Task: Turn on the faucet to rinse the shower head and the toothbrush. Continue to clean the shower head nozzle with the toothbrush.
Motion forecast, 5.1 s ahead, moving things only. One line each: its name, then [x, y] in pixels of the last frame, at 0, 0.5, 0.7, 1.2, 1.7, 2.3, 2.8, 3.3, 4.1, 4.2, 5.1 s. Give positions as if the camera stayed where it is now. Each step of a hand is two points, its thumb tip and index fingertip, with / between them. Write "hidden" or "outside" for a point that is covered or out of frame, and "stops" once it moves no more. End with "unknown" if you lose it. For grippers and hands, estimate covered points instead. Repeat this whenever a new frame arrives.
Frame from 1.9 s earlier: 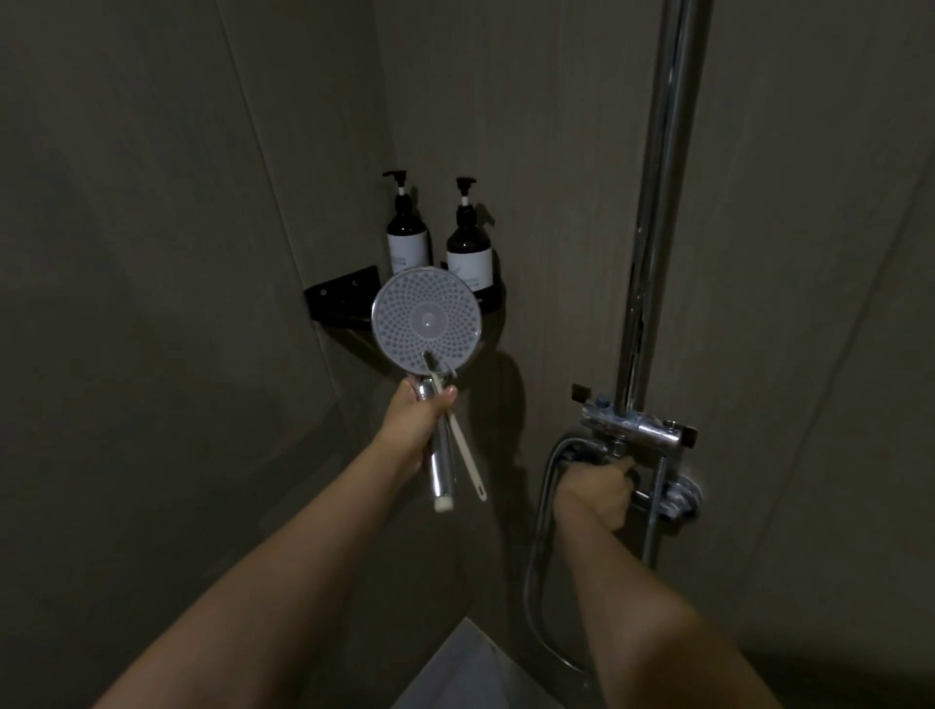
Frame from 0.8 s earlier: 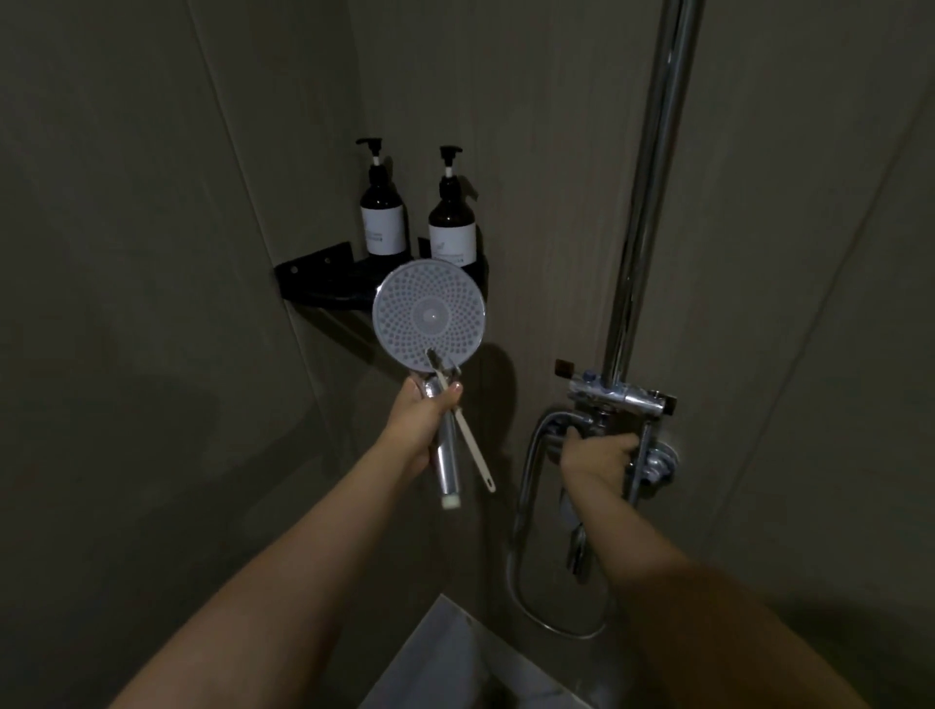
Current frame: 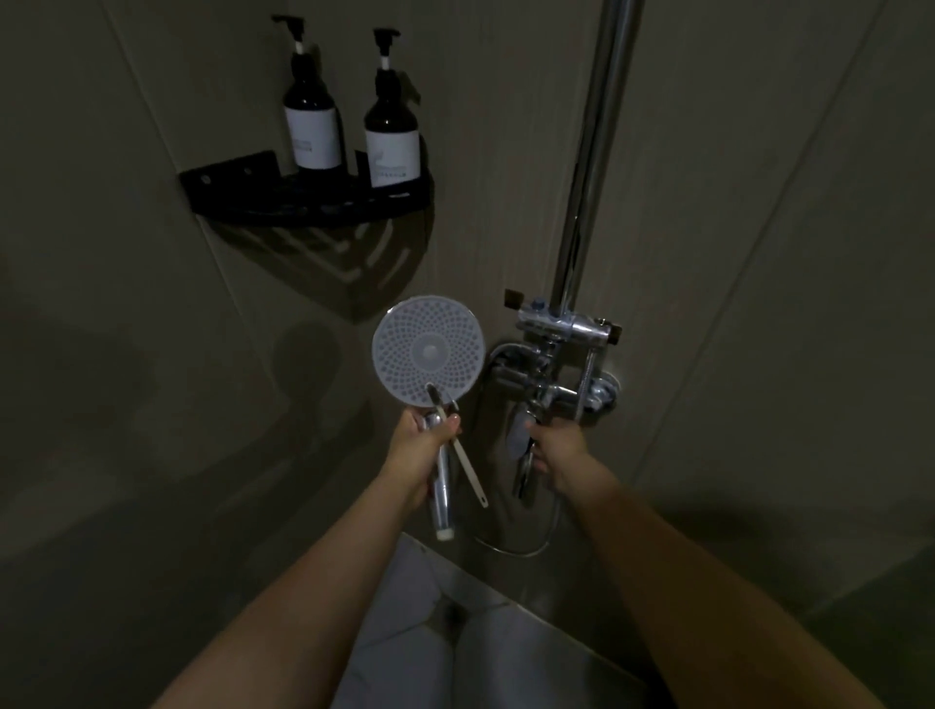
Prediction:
chrome handheld shower head: [431, 377] [403, 400] [418, 397] [440, 412] [440, 414] [451, 437] [419, 430] [398, 415] [354, 319] [358, 300] [316, 182]
white toothbrush: [460, 450] [436, 468] [447, 465] [470, 480] [468, 483] [488, 495] [489, 497] [490, 499] [390, 270] [355, 272] [407, 73]
left hand: [455, 423]/[446, 405] [430, 440]/[421, 421] [444, 437]/[436, 424] [466, 451]/[459, 432] [465, 457]/[455, 439] [468, 477]/[453, 459] [436, 464]/[421, 447] [417, 448]/[404, 432] [378, 368]/[374, 358] [380, 351]/[376, 335] [349, 250]/[347, 227]
right hand: [522, 426]/[523, 427] [518, 452]/[514, 452] [516, 452]/[515, 456] [517, 449]/[514, 454] [517, 447]/[510, 452] [510, 519]/[498, 530] unknown

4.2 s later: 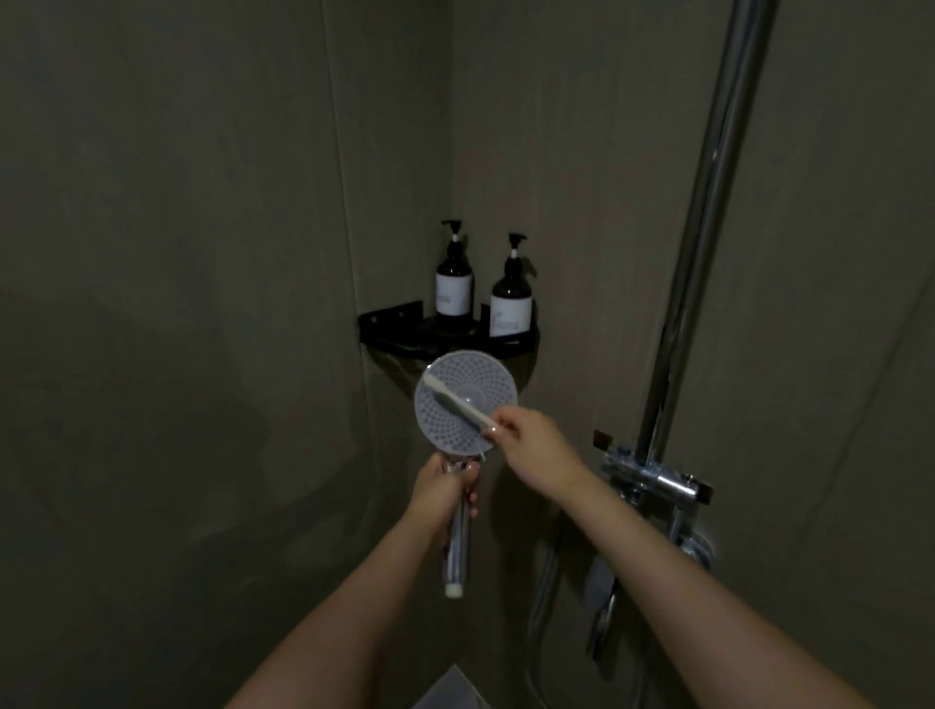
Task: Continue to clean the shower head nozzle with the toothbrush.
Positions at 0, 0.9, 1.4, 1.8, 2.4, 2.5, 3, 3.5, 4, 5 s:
chrome handheld shower head: [465, 428] [454, 348] [449, 355] [439, 352] [444, 352] [444, 353] [452, 354] [451, 356] [439, 346] [441, 325]
white toothbrush: [467, 408] [526, 285] [519, 312] [478, 322] [429, 348] [469, 284] [508, 280] [480, 275] [498, 302] [503, 282]
left hand: [475, 473]/[475, 459] [467, 395]/[469, 379] [465, 401]/[465, 394] [457, 400]/[458, 389] [449, 404]/[452, 391] [452, 402]/[451, 391] [452, 403]/[452, 392] [446, 400]/[452, 382] [442, 394]/[443, 386] [452, 377]/[450, 370]
right hand: [487, 428]/[489, 445] [532, 308]/[528, 332] [532, 333]/[529, 351] [494, 341]/[500, 357] [455, 336]/[460, 363] [485, 307]/[481, 332] [516, 306]/[510, 342] [495, 299]/[499, 333] [524, 319]/[523, 353] [519, 302]/[521, 321]

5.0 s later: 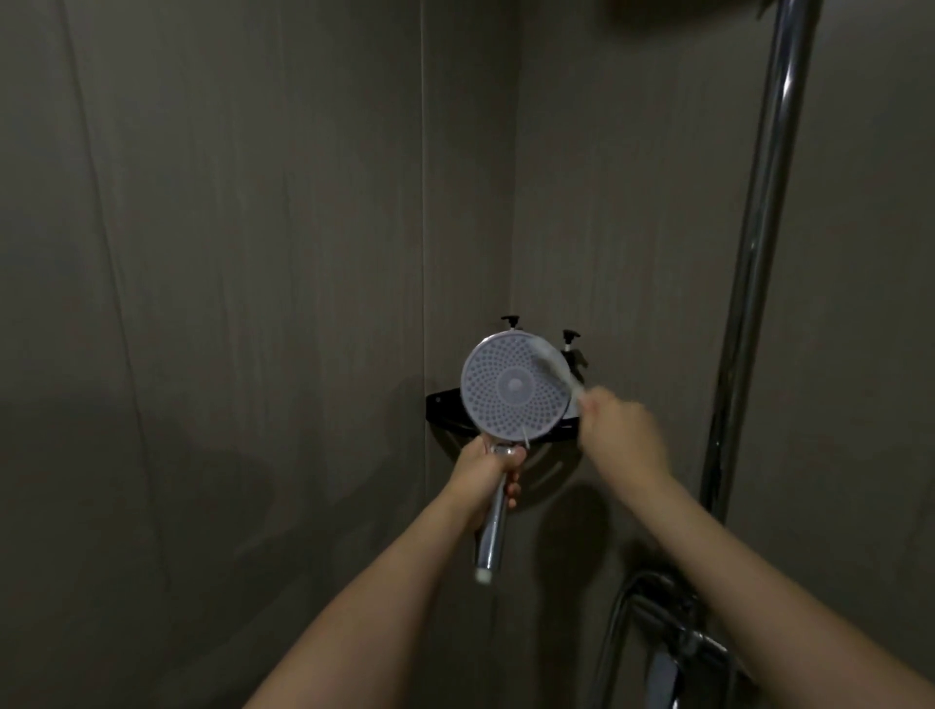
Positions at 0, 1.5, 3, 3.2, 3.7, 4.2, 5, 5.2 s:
chrome handheld shower head: [511, 412] [506, 417] [500, 411] [498, 406] [505, 397] [499, 390] [470, 405] [465, 407]
white toothbrush: [567, 379] [550, 431] [562, 452] [564, 440] [534, 460] [539, 565] [527, 563] [561, 543]
left hand: [520, 459]/[519, 452] [520, 462]/[522, 456] [515, 443]/[517, 445] [475, 406]/[523, 439] [471, 396]/[519, 415] [466, 391]/[520, 421] [450, 410]/[496, 436] [443, 411]/[489, 440]
right hand: [581, 397]/[582, 412] [580, 434]/[580, 450] [587, 454]/[597, 468] [585, 450]/[594, 470] [552, 467]/[563, 483] [553, 548]/[562, 539] [549, 556]/[561, 544] [574, 536]/[587, 525]

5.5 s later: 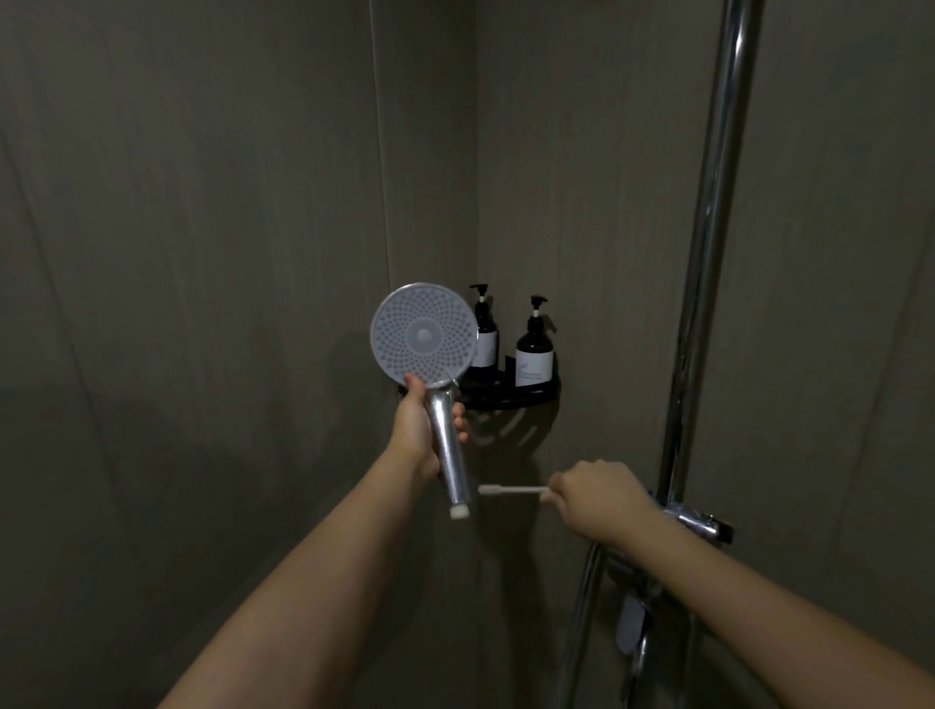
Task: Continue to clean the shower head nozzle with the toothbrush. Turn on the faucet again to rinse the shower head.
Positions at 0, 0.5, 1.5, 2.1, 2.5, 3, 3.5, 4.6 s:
chrome handheld shower head: [428, 363] [434, 376] [471, 394] [429, 383] [418, 346] [412, 335] [449, 372] [557, 627]
white toothbrush: [526, 490] [505, 512] [547, 372] [501, 366] [475, 367] [466, 387] hidden hidden
left hand: [411, 369]/[461, 394] [415, 382]/[463, 411] [453, 395]/[488, 433] [416, 387]/[445, 416] [407, 350]/[427, 375] [400, 337]/[423, 361] [436, 376]/[461, 402] [550, 644]/[565, 642]
right hand: [537, 492]/[549, 490] [526, 507]/[537, 504] [560, 395]/[547, 413] [517, 376]/[509, 372] [491, 370]/[489, 369] [484, 391]/[490, 386] [491, 366]/[483, 383] [611, 618]/[611, 614]

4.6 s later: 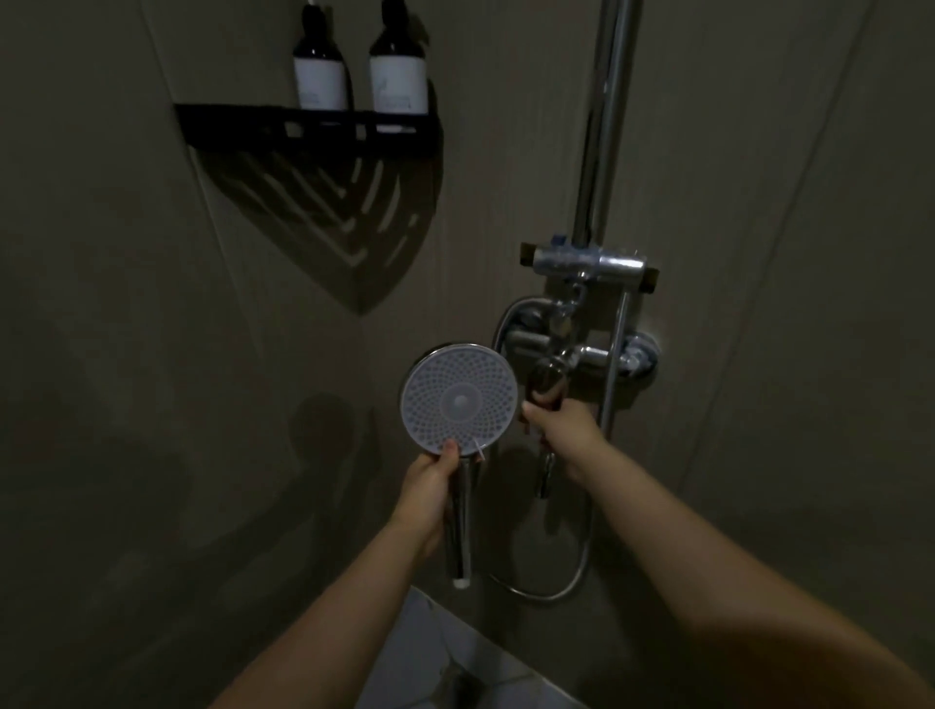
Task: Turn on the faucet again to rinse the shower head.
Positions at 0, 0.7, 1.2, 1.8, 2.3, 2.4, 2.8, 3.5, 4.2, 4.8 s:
chrome handheld shower head: [459, 424] [483, 505] [510, 518] [513, 523] [514, 525] [513, 527] [514, 528] [509, 537] [496, 524] [505, 540]
left hand: [451, 442]/[470, 440] [467, 502]/[468, 527] [498, 519]/[489, 531] [499, 524]/[488, 536] [500, 526]/[490, 540] [500, 529]/[490, 542] [500, 530]/[488, 542] [506, 529]/[487, 544] [519, 548]/[511, 535] [491, 533]/[490, 537]
right hand: [522, 404]/[522, 402] [523, 401]/[522, 419] [527, 404]/[523, 429] [521, 392]/[518, 418] [521, 396]/[519, 422] [523, 398]/[521, 425] [520, 399]/[518, 423] [517, 523]/[539, 497] [518, 520]/[544, 516] [504, 519]/[525, 514]

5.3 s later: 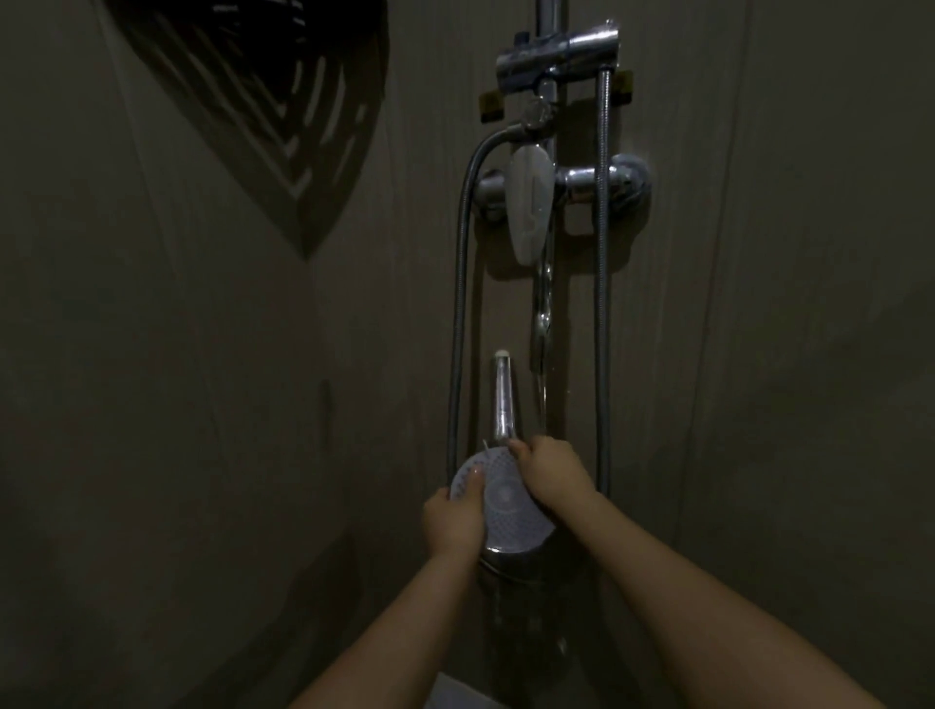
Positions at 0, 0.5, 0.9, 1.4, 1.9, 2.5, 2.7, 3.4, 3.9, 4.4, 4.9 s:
chrome handheld shower head: [504, 481] [518, 484] [483, 510] [497, 444] [519, 450] [539, 461] [544, 457] [549, 483] [545, 460] [547, 464] [514, 447]
left hand: [474, 468]/[476, 488] [485, 468]/[495, 481] [487, 473]/[464, 487] [486, 452]/[455, 433] [501, 438]/[494, 447] [521, 455]/[511, 440] [509, 454]/[511, 419] [521, 447]/[486, 443] [576, 450]/[567, 421] [517, 423]/[492, 445] [481, 450]/[488, 451]
right hand: [503, 444]/[514, 456] [517, 447]/[531, 444] [545, 487]/[541, 426] [577, 470]/[569, 446] [535, 514]/[545, 497] [584, 525]/[568, 473] [567, 524]/[598, 455] [584, 495]/[591, 485] [582, 459]/[579, 457] [591, 462]/[586, 462] [524, 478]/[534, 500]

